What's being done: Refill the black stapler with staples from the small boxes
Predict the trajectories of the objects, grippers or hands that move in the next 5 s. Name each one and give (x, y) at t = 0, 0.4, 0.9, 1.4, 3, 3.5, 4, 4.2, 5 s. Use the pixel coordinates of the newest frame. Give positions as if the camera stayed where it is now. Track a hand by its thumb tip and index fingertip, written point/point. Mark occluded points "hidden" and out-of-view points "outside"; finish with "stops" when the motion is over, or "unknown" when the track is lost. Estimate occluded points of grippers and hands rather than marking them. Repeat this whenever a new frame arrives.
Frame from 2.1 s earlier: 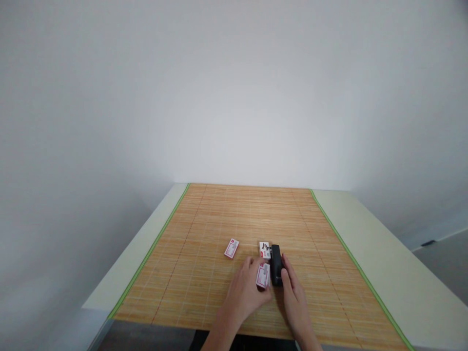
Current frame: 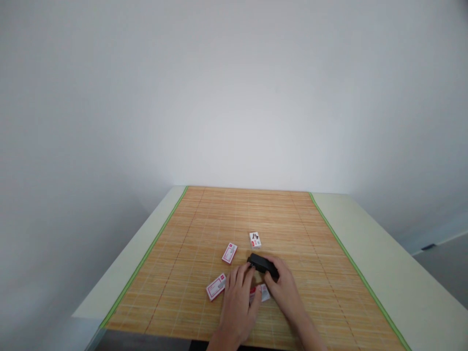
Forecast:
black stapler: (263, 265) (260, 261) (262, 263) (258, 261) (275, 263) stops
white staple box with red label: (260, 292) (260, 292) (260, 292) (260, 292) (262, 293) (264, 293) (271, 293) stops
left hand: (256, 287)/(258, 268) (254, 286)/(258, 270) (253, 287)/(258, 269) (254, 288)/(257, 271) (253, 303)/(254, 287) (256, 302)/(256, 286) (256, 305)/(253, 285) (253, 285)/(247, 267) (257, 297)/(247, 268)
right hand: (269, 272)/(263, 258) (258, 265)/(254, 255) (288, 263)/(285, 254) (253, 268)/(250, 260) (273, 288)/(271, 297) (270, 298)/(268, 279) (278, 303)/(272, 282) (268, 275)/(265, 262) (254, 257)/(254, 259)

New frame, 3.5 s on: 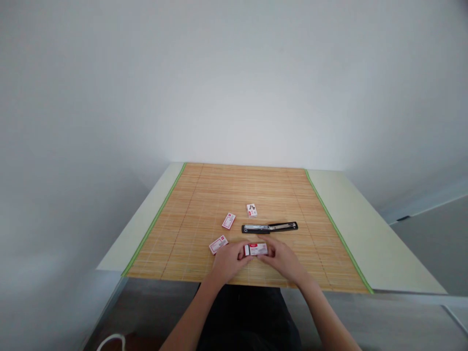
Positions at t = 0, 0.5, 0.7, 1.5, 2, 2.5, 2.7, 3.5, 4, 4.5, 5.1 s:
black stapler: (268, 228) (268, 228) (268, 228) (268, 228) (268, 228) (268, 228) (268, 228) (268, 228) (263, 226) (257, 228) (270, 235)
left hand: (251, 257)/(251, 246) (251, 259)/(249, 245) (248, 245)/(244, 232) (252, 253)/(244, 233) (247, 260)/(248, 249) (244, 260)/(246, 249) (244, 259)/(246, 248) (247, 245)/(249, 232) (249, 242)/(250, 230) (246, 246)/(252, 234) (233, 230)/(237, 217)
right hand: (262, 254)/(261, 241) (269, 257)/(265, 243) (262, 237)/(259, 228) (250, 223)/(250, 226) (252, 252)/(251, 254) (271, 256)/(269, 239) (278, 258)/(273, 247) (302, 231)/(303, 223) (278, 223)/(277, 216) (254, 232)/(252, 224) (269, 238)/(267, 232)

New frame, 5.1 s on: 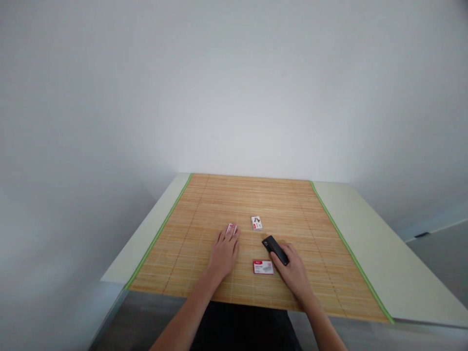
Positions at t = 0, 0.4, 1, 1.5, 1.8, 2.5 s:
black stapler: (276, 250) (276, 250) (276, 250) (276, 251) (277, 250) (231, 245)
small red-bordered staple box: (231, 230) (204, 228) stops
white staple box with black picture: (257, 222) (257, 222) (240, 222) (218, 223) stops
white staple box with red label: (263, 266) (263, 266) (263, 266) (263, 266) (243, 261) (213, 253)
left hand: (237, 243)/(242, 230) (216, 237)/(219, 225) (243, 229)/(247, 223) (255, 258)/(257, 244) (246, 265)/(247, 250) (208, 236)/(209, 225)
right hand: (275, 253)/(273, 247) (275, 253)/(273, 248) (275, 254)/(275, 249) (275, 254)/(275, 248) (276, 253)/(275, 245) (231, 241)/(229, 243)

